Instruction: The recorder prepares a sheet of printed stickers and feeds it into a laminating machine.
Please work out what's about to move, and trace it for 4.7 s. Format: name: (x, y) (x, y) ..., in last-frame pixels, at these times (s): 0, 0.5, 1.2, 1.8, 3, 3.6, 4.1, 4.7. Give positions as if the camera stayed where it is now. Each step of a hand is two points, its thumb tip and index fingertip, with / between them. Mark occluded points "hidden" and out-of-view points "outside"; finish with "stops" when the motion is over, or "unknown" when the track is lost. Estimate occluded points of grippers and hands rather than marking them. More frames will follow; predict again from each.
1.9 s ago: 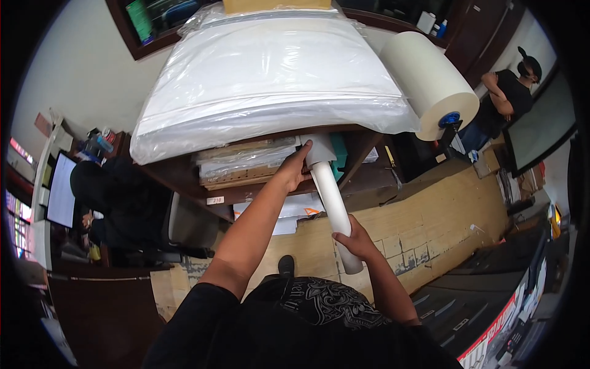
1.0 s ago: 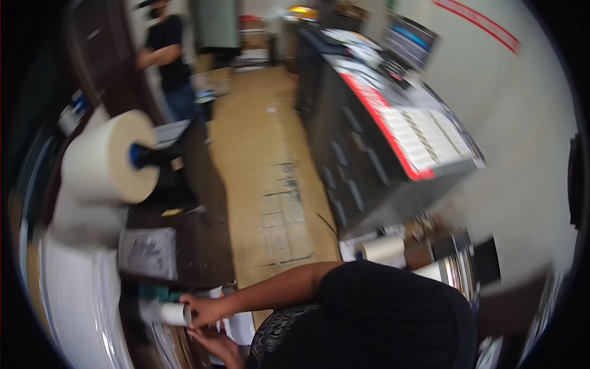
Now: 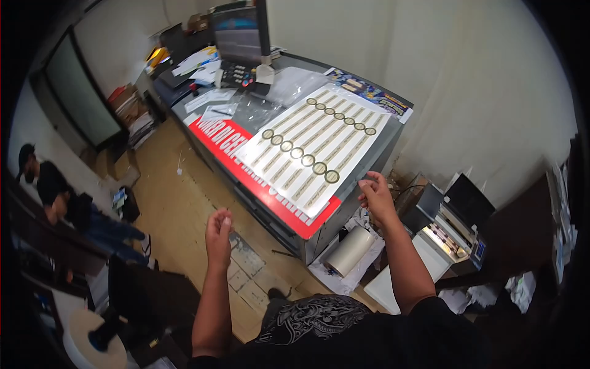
printed sticker sheets: (315, 145) (317, 144) (367, 248) (414, 323) (501, 158) (483, 170) (475, 179) (472, 186)
left hand: (226, 219)/(225, 212) (236, 152)/(232, 140) (333, 221)/(340, 221) (430, 309)/(431, 307) (488, 141)/(484, 142) (469, 155)/(467, 155) (460, 167)/(457, 167) (450, 174)/(447, 172)
right hand: (360, 182)/(366, 175) (346, 176)/(361, 170) (348, 308)/(355, 300) (397, 350)/(413, 330) (522, 177)/(523, 175) (499, 183)/(497, 182) (491, 192)/(489, 193) (486, 198)/(484, 198)

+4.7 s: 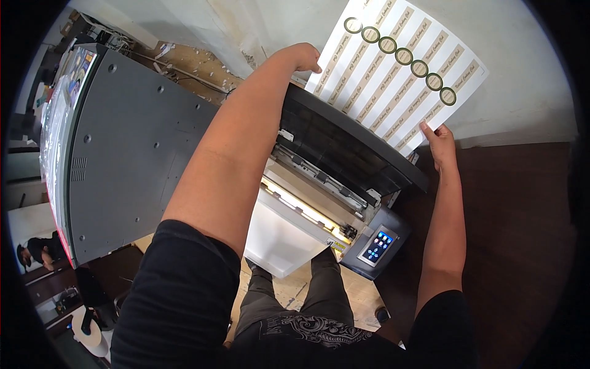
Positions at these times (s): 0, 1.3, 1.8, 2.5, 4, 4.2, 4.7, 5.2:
printed sticker sheets: (387, 90) (384, 95) (383, 96) (377, 97) (379, 94) stops
left hand: (319, 72)/(314, 67) (309, 171)/(309, 155) (312, 168)/(309, 153) (309, 169)/(304, 154) (308, 168)/(301, 156) (309, 167)/(300, 157) (307, 167)/(298, 159) (340, 203)/(337, 186)
right hand: (422, 124)/(421, 122) (426, 128)/(424, 130) (435, 132)/(434, 130) (328, 189)/(335, 179) (432, 109)/(436, 112) (424, 117)/(428, 123) (418, 127)/(416, 133) (414, 129)/(415, 133)

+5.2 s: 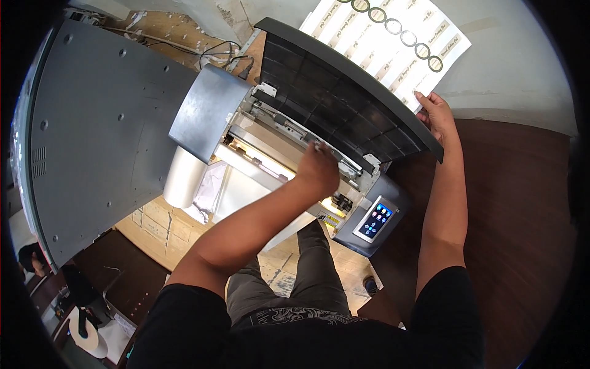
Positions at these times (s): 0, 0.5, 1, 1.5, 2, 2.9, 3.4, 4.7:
left hand: (330, 170)/(327, 150) (357, 180)/(352, 163) (356, 178)/(349, 162) (332, 155)/(322, 140) (332, 157)/(322, 140) (310, 133)/(291, 117) (292, 124)/(277, 111) (300, 133)/(286, 120)

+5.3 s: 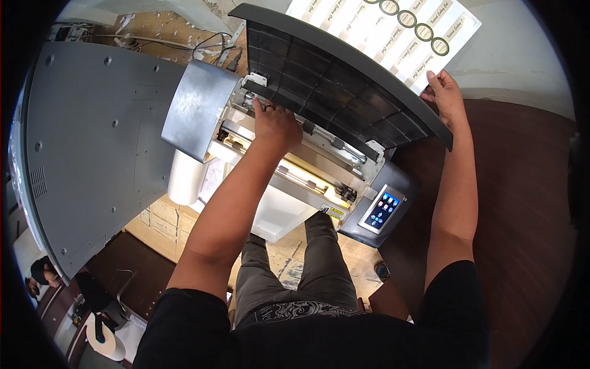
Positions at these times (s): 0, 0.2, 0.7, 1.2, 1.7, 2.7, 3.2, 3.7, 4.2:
left hand: (295, 122)/(283, 109) (294, 121)/(283, 109) (296, 121)/(283, 109) (296, 121)/(282, 111) (291, 183)/(281, 159) (169, 261)/(170, 262) (179, 271)/(177, 262) (192, 283)/(193, 277) (190, 278)/(190, 268)
right hand: (428, 71)/(425, 77) (428, 71)/(425, 76) (429, 72)/(426, 77) (428, 74)/(425, 78) (454, 86)/(451, 83) (309, 276)/(314, 277) (364, 216)/(380, 209) (371, 210)/(389, 200) (374, 204)/(391, 193)

